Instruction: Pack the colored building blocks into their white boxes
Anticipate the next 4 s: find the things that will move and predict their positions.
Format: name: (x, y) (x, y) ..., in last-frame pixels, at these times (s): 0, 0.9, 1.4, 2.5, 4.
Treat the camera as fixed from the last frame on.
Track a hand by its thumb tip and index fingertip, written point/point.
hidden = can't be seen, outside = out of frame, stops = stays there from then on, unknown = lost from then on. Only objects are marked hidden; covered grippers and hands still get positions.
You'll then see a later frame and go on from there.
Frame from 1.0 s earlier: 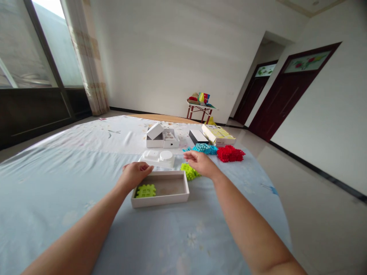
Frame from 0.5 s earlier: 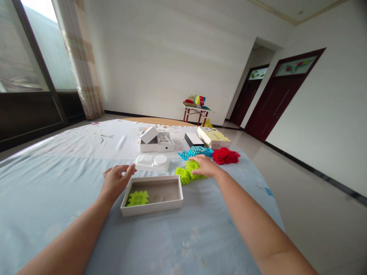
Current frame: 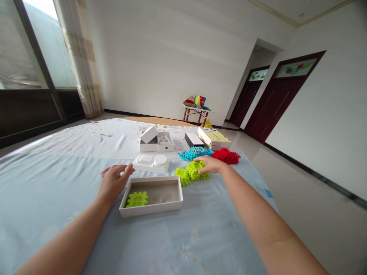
green square block with recessed center: (197, 167) (192, 170) (148, 186) (134, 197) (134, 197)
right hand: (199, 174)/(193, 161) (198, 178)/(187, 165) (149, 200)/(142, 176) (170, 177)/(163, 168) (188, 178)/(186, 159)

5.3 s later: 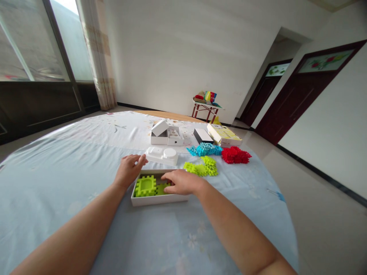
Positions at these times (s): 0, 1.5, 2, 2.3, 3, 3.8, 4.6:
green toothed square block: (192, 168) (192, 169) (168, 182) (165, 186) (163, 186) (163, 186) hidden
green four-pane window block: hidden hidden hidden hidden (195, 173) (194, 165) (164, 184)
right hand: (166, 190)/(161, 180) (191, 175)/(188, 161) (166, 195)/(161, 173) (163, 191)/(161, 173) (194, 165)/(188, 157) (192, 173)/(190, 158) (167, 188)/(164, 170)

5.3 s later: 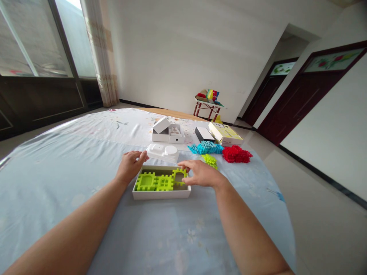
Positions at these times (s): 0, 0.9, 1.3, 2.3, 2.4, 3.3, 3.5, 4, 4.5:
green round gear block: hidden hidden (210, 158) (205, 153) (201, 158) (195, 170) (193, 171) (193, 171) (195, 173)
left hand: (147, 153)/(148, 160) (147, 153)/(147, 161) (147, 153)/(147, 160) (142, 152)/(143, 158) (141, 150)/(143, 157) (134, 158)/(135, 164) (135, 157)/(136, 163) stops
right hand: (185, 181)/(176, 167) (182, 174)/(180, 172) (210, 153)/(214, 150) (204, 156)/(205, 147) (201, 163)/(199, 151) (199, 178)/(193, 162) (197, 178)/(190, 162) (196, 178)/(190, 163) (198, 182)/(192, 166)

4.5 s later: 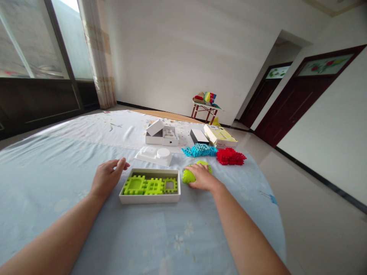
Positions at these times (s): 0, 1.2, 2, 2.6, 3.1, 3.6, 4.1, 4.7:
green round gear block: (189, 176) (170, 184) (170, 184) (170, 184) (170, 184) (170, 184) hidden hidden
green round gear block: hidden hidden (192, 171) (193, 173) (191, 176) (190, 168) (172, 175) (171, 181)
right hand: (190, 186)/(185, 169) (179, 179)/(175, 163) (189, 177)/(189, 168) (191, 178)/(191, 167) (191, 186)/(186, 167) (189, 177)/(188, 159) (176, 187)/(170, 165) (172, 190)/(166, 172)

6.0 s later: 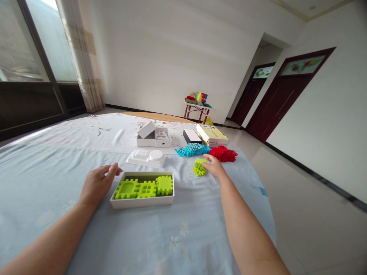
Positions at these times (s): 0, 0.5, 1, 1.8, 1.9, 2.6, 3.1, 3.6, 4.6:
small green gear block: (201, 162) (200, 165) (203, 165) (203, 167) (203, 167) (184, 174) (182, 174) (186, 167) (144, 173)
green open frame block: (199, 171) (199, 171) (199, 171) (198, 172) (198, 171) (183, 178) (181, 177) (183, 172) (194, 174)
right hand: (203, 164)/(203, 156) (199, 168)/(200, 160) (201, 168)/(204, 159) (200, 174)/(203, 162) (200, 174)/(202, 163) (184, 183)/(182, 168) (183, 178)/(182, 169) (185, 168)/(185, 165) (143, 178)/(142, 171)

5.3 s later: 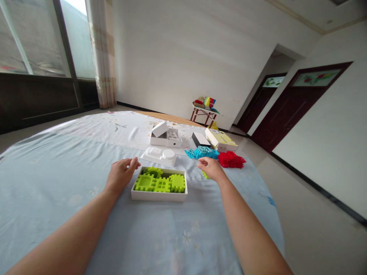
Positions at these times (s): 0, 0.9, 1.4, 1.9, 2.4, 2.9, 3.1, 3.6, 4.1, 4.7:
green open frame block: (205, 174) (201, 168) (201, 168) (174, 164) (165, 171) (164, 173) (164, 174) stops
left hand: (138, 160)/(139, 167) (156, 165)/(152, 165) (153, 166)/(153, 167) (152, 166)/(154, 167) (152, 166)/(154, 167) (155, 166)/(155, 168) (156, 166)/(156, 169) (156, 166)/(156, 170) (161, 173)/(159, 166) (161, 182)/(159, 166)
right hand: (198, 165)/(197, 161) (203, 172)/(202, 168) (204, 167)/(202, 170) (182, 164)/(177, 164) (170, 168)/(169, 172) (169, 168)/(168, 170) (169, 172)/(168, 173) (169, 174)/(169, 175) (175, 173)/(173, 172) (178, 185)/(175, 178)

